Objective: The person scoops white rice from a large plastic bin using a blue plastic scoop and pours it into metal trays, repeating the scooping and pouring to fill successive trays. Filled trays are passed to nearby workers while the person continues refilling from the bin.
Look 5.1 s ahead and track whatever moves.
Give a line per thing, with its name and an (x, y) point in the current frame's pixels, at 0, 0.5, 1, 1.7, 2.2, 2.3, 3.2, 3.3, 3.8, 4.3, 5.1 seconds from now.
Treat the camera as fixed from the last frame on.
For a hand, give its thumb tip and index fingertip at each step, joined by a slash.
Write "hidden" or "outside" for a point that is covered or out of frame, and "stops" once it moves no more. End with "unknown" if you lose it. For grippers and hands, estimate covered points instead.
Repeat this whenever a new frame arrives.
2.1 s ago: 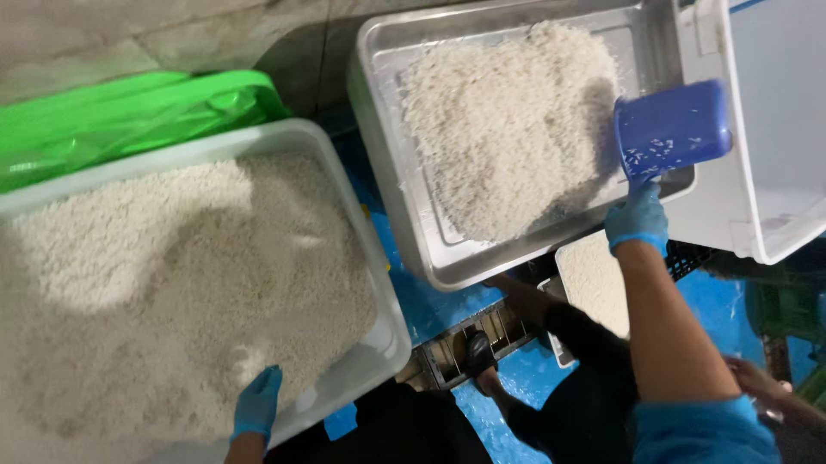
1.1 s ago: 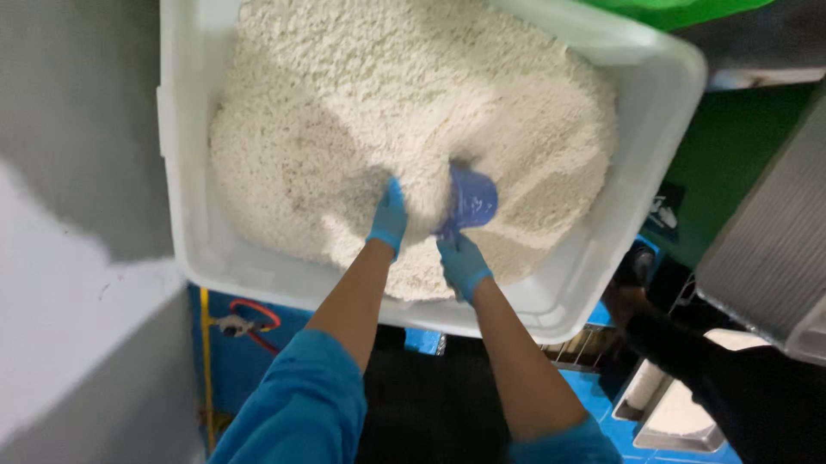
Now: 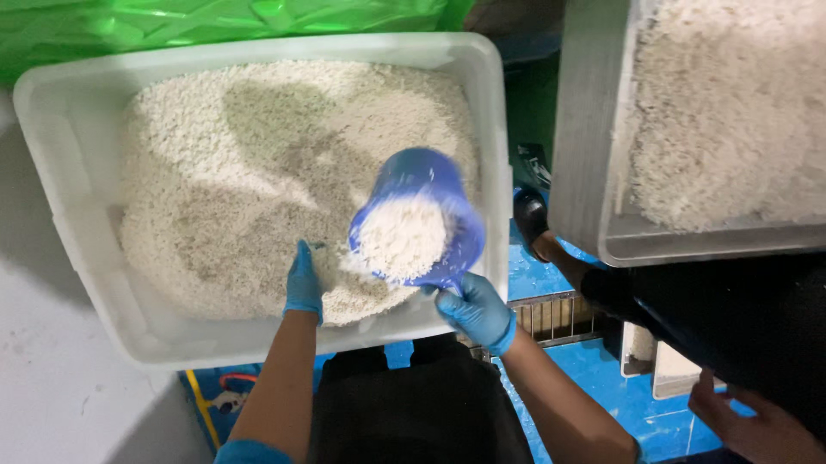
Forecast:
blue plastic scoop: (418, 222) (711, 217) outside (582, 82) (414, 185) (359, 234) (336, 148) (335, 180) (328, 225) (359, 267) (812, 92)
left hand: (302, 238)/(318, 236) (345, 257)/(348, 255) (381, 271)/(376, 264) (357, 284)/(352, 280) (343, 297)/(344, 293) (333, 303)/(334, 302) (164, 212)/(154, 214) (183, 210)/(188, 209) (281, 232)/(276, 217) (281, 251)/(272, 225) (370, 295)/(371, 292)
right hand: (447, 290)/(430, 282) (678, 321)/(635, 293) (824, 221)/outside (597, 196)/(611, 156) (446, 266)/(433, 239) (388, 296)/(387, 291) (322, 197)/(340, 183) (320, 226)/(338, 218) (338, 259)/(342, 277) (397, 305)/(391, 324) (705, 202)/(710, 181)

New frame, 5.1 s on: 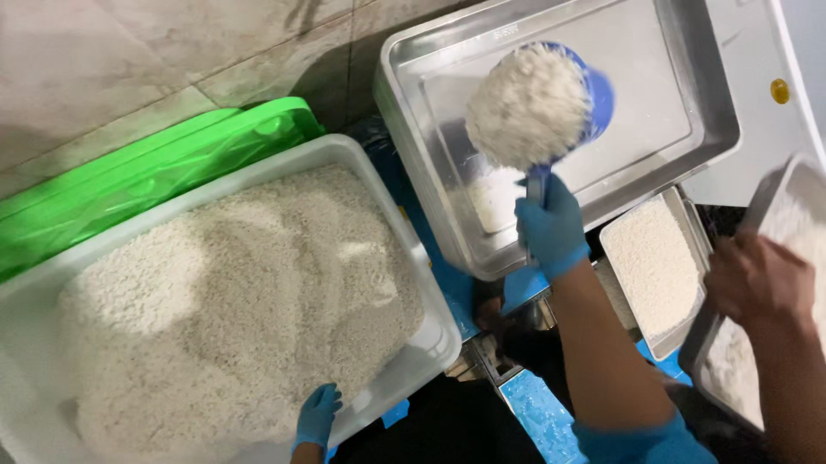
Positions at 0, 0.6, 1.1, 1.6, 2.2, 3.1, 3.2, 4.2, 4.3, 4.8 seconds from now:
blue plastic scoop: (542, 107) (673, 35) (393, 225) (308, 332) (298, 379) (557, 172) (577, 154) (454, 223) (345, 287) (290, 323)
left hand: (333, 380)/(337, 376) (344, 363)/(347, 360) (254, 388)/(251, 386) (217, 386)/(218, 389) (233, 388)/(239, 374) (319, 364)/(311, 362) (324, 361)/(318, 359) (259, 378)/(232, 379) (235, 381)/(197, 390) (207, 352)/(222, 348)
right hand: (522, 204)/(522, 186) (624, 120)/(651, 96) (404, 304)/(405, 273) (295, 377)/(307, 359) (332, 389)/(341, 411) (558, 261)/(567, 252) (569, 242)/(584, 221) (449, 291)/(460, 277) (375, 332)/(377, 303) (291, 366)/(303, 356)

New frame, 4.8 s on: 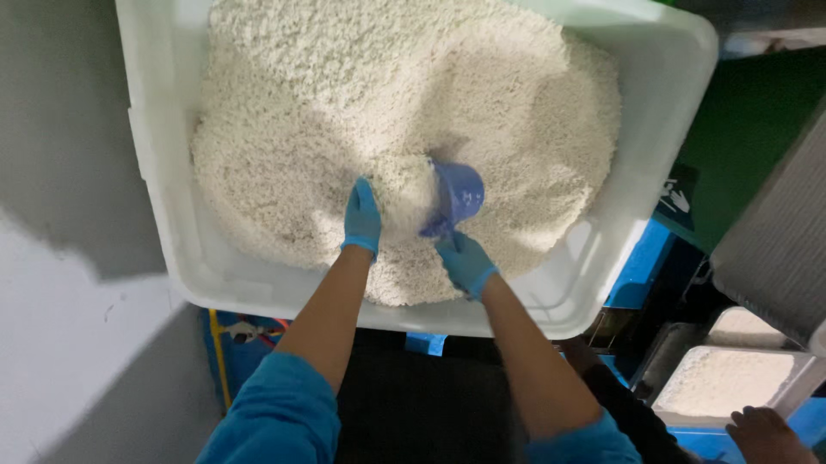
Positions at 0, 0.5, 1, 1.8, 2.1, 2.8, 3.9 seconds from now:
blue plastic scoop: (453, 197) (482, 236) outside (591, 238) (531, 166) (438, 159) (641, 317)
left hand: (361, 167)/(361, 168) (366, 193)/(379, 188) (427, 230)/(409, 232) (450, 256)/(451, 250) (369, 221)/(358, 215) (338, 119)/(338, 116) (410, 237)/(409, 232)
right hand: (432, 243)/(437, 236) (502, 304)/(490, 303) outside (562, 291)/(582, 266) (513, 215)/(531, 201) (407, 209)/(416, 208) (706, 420)/(625, 400)

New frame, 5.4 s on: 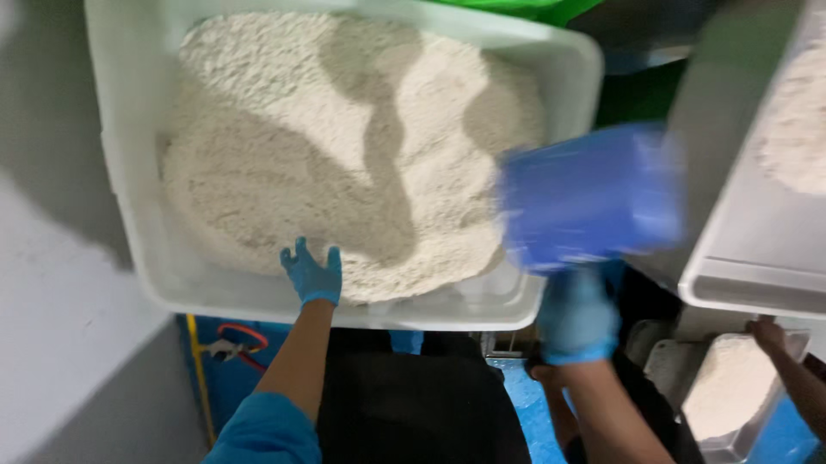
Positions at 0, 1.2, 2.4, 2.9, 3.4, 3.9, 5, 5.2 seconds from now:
blue plastic scoop: (589, 198) (392, 260) outside outside (457, 260) (427, 251) outside outside
left hand: (336, 247)/(298, 235) (322, 224)/(321, 212) (423, 264)/(410, 257) (380, 253)/(373, 249) (332, 252)/(307, 254) (345, 224)/(373, 223) (427, 256)/(422, 248) (415, 263)/(404, 255)
right hand: (561, 272)/(582, 244) (426, 298)/(408, 320) outside outside (425, 292)/(438, 264) (445, 296)/(434, 299) outside outside

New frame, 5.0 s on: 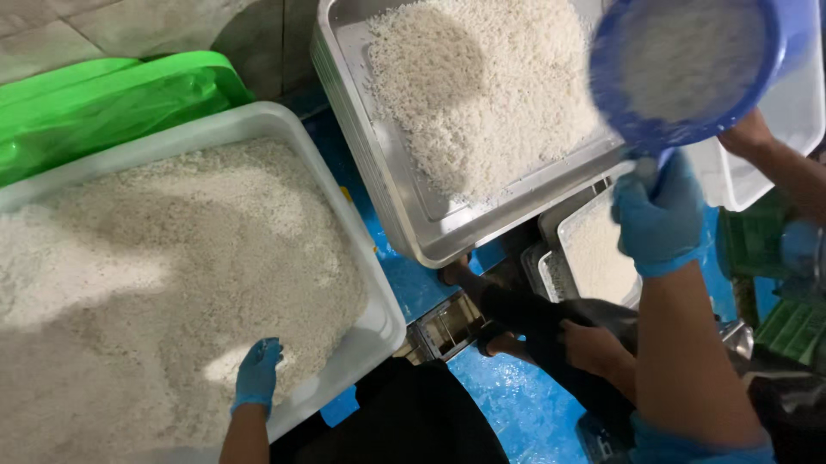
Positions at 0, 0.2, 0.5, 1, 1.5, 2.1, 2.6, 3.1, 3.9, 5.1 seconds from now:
blue plastic scoop: (685, 67) (663, 60) (642, 36) (278, 220) (224, 281) (219, 353) (256, 356) (447, 196) (614, 30) (227, 350)
left hand: (276, 338)/(276, 332) (272, 351)/(266, 348) (255, 355)/(248, 347) (142, 370)/(128, 369) (33, 385)/(26, 390) (166, 391)/(177, 370) (189, 359)/(178, 352) (273, 358)/(279, 354) (285, 352)/(285, 350) (150, 395)/(162, 385)
right hand: (634, 172)/(636, 167) (585, 164)/(619, 129) (557, 147)/(602, 124) (295, 267)/(302, 242) (220, 335)/(238, 319) (251, 367)/(263, 383) (309, 371)/(311, 399) (489, 283)/(461, 285) (561, 108)/(599, 83) (219, 393)/(245, 394)

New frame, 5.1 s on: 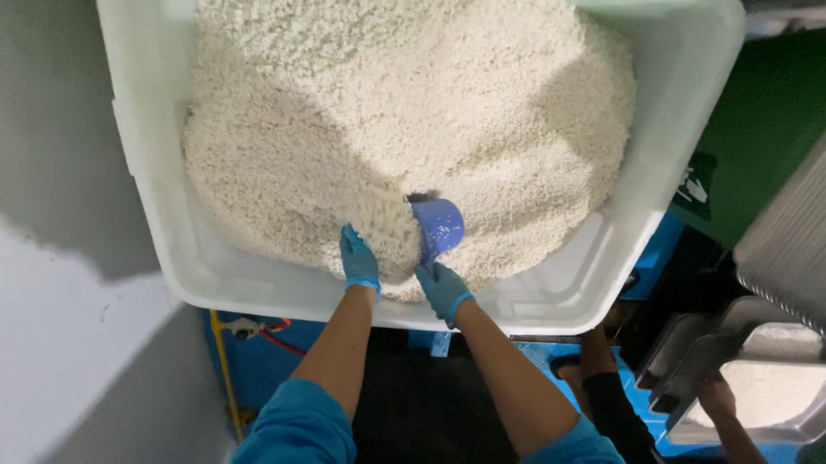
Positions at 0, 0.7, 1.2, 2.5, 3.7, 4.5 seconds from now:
blue plastic scoop: (435, 228) (505, 290) outside (581, 186) (472, 246) (824, 270)
left hand: (348, 217)/(349, 212) (377, 222)/(369, 223) (475, 246)/(475, 246) (370, 191)/(323, 171) (358, 198)/(379, 201) (459, 221)/(483, 219)
right hand: (411, 263)/(421, 276) (561, 353)/(522, 359) outside (583, 255)/(600, 241) (514, 318)/(500, 316) (777, 390)/(792, 389)

